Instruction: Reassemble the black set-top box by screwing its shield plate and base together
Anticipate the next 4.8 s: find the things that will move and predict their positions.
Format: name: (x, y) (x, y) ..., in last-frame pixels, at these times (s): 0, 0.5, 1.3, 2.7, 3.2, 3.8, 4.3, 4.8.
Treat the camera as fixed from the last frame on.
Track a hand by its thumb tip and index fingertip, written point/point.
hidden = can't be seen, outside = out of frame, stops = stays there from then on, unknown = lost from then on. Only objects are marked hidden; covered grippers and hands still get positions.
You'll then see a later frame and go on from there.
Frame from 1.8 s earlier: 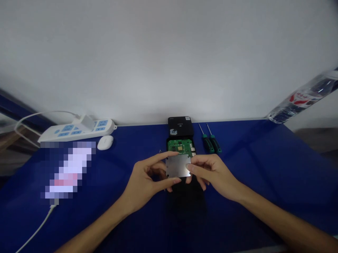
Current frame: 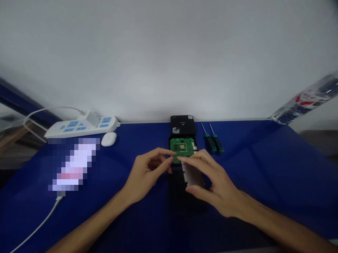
silver metal shield plate: (192, 176) (187, 190) stops
tiny metal screw: hidden hidden hidden hidden hidden (151, 144) (165, 149) (170, 157)
left hand: (174, 159)/(175, 155) (176, 176)/(176, 177) (177, 177)/(178, 179) (163, 153)/(164, 155) (165, 153)/(166, 154) (153, 140)/(149, 143) (165, 149)/(164, 155) (171, 156)/(169, 159)
right hand: (186, 186)/(178, 161) (179, 203)/(178, 181) (179, 203)/(181, 183) (178, 204)/(176, 181) (184, 175)/(182, 169) (207, 142)/(202, 146) (213, 137)/(210, 139) (215, 136)/(219, 142)

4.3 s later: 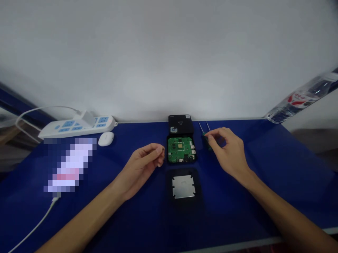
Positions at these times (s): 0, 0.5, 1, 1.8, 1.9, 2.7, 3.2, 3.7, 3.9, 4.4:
green and black screwdriver: (212, 134) (212, 136) (219, 131) (210, 138) (207, 142) (213, 136) (211, 137) (211, 136) (210, 135) (222, 120)
tiny metal screw: (163, 148) (168, 156) (168, 157) (167, 151) (168, 151) (169, 153) (170, 155) (169, 153) (168, 153) (170, 156)
left hand: (163, 148)/(162, 154) (169, 155)/(167, 158) (168, 158)/(166, 160) (165, 149)/(166, 151) (166, 151)/(166, 151) (169, 155)/(168, 151) (171, 156)/(168, 153) (169, 154)/(167, 153) (169, 152)/(166, 153) (170, 155)/(170, 153)
right hand: (210, 136)/(207, 138) (212, 135)/(216, 141) (217, 131)/(220, 134) (208, 137)/(206, 137) (206, 141)/(203, 141) (213, 133)/(214, 137) (212, 133)/(215, 136) (203, 141)/(211, 140) (205, 139)/(210, 141) (223, 121)/(226, 122)

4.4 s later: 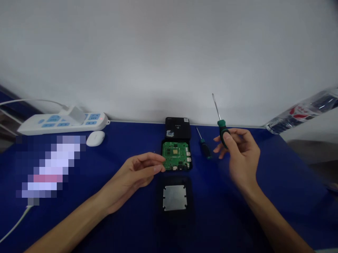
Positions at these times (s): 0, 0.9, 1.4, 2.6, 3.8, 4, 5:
green and black screwdriver: (223, 131) (204, 169) (210, 181) (208, 163) (219, 159) (209, 168) (205, 170)
tiny metal screw: (164, 167) (165, 171) (165, 167) (170, 186) hidden hidden hidden
left hand: (164, 166)/(165, 162) (166, 166)/(167, 169) (165, 167)/(166, 167) (172, 189)/(174, 178) (177, 183)/(174, 182) (177, 189)/(173, 186) (177, 189)/(173, 188)
right hand: (224, 133)/(227, 134) (210, 170)/(210, 162) (210, 193)/(220, 175) (210, 158)/(204, 157) (234, 134)/(217, 167) (215, 156)/(202, 181) (210, 159)/(197, 182)

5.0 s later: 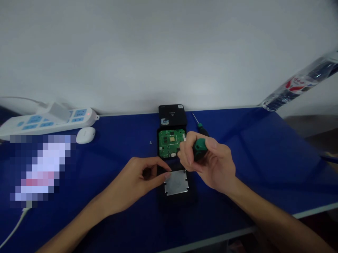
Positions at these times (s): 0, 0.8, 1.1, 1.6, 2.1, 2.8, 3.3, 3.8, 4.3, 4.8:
green and black screwdriver: (199, 150) (196, 159) (202, 157) (196, 160) (201, 159) (198, 162) (208, 154) (204, 158) (206, 161) (204, 161)
left hand: (174, 174)/(171, 174) (173, 185)/(172, 176) (173, 191)/(173, 177) (173, 205)/(173, 176) (172, 206)/(171, 178) (171, 207)/(170, 175) (171, 207)/(168, 176) (170, 208)/(166, 176) (170, 206)/(164, 176) (169, 205)/(163, 177)
right hand: (203, 137)/(192, 163) (195, 162)/(188, 160) (194, 168)/(197, 151) (199, 152)/(191, 154) (197, 170)/(196, 154) (200, 165)/(194, 152) (200, 158)/(205, 157) (202, 149)/(197, 164) (204, 157)/(210, 157) (200, 170)/(197, 157)

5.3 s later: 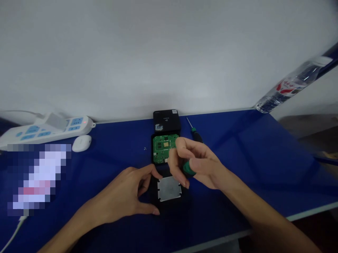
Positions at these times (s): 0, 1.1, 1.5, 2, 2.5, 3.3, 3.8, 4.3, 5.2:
green and black screwdriver: (189, 168) (191, 175) (192, 171) (191, 171) (189, 174) (193, 171) (190, 174) (189, 168) (189, 172)
left hand: (162, 209)/(157, 184) (168, 219)/(158, 188) (166, 215)/(161, 185) (165, 213)/(160, 185) (166, 214)/(161, 185) stops
right hand: (186, 165)/(194, 163) (186, 162)/(187, 192) (192, 177)/(187, 174) (188, 162)/(186, 188) (192, 169)/(182, 177) (194, 175)/(185, 171) (191, 178)/(184, 181) (189, 152)/(184, 185) (190, 164)/(185, 183)

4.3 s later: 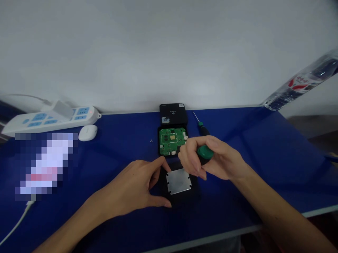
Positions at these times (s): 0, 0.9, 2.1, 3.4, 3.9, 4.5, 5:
left hand: (174, 206)/(167, 176) (173, 206)/(166, 178) (153, 160)/(161, 154) (156, 150)/(162, 139) (164, 156)/(167, 141) (162, 155)/(168, 149) (160, 153)/(169, 147)
right hand: (205, 137)/(199, 171) (208, 147)/(198, 170) (210, 147)/(199, 165) (208, 151)/(198, 167) (207, 135)/(197, 167) (204, 138)/(199, 173) (204, 140)/(199, 173)

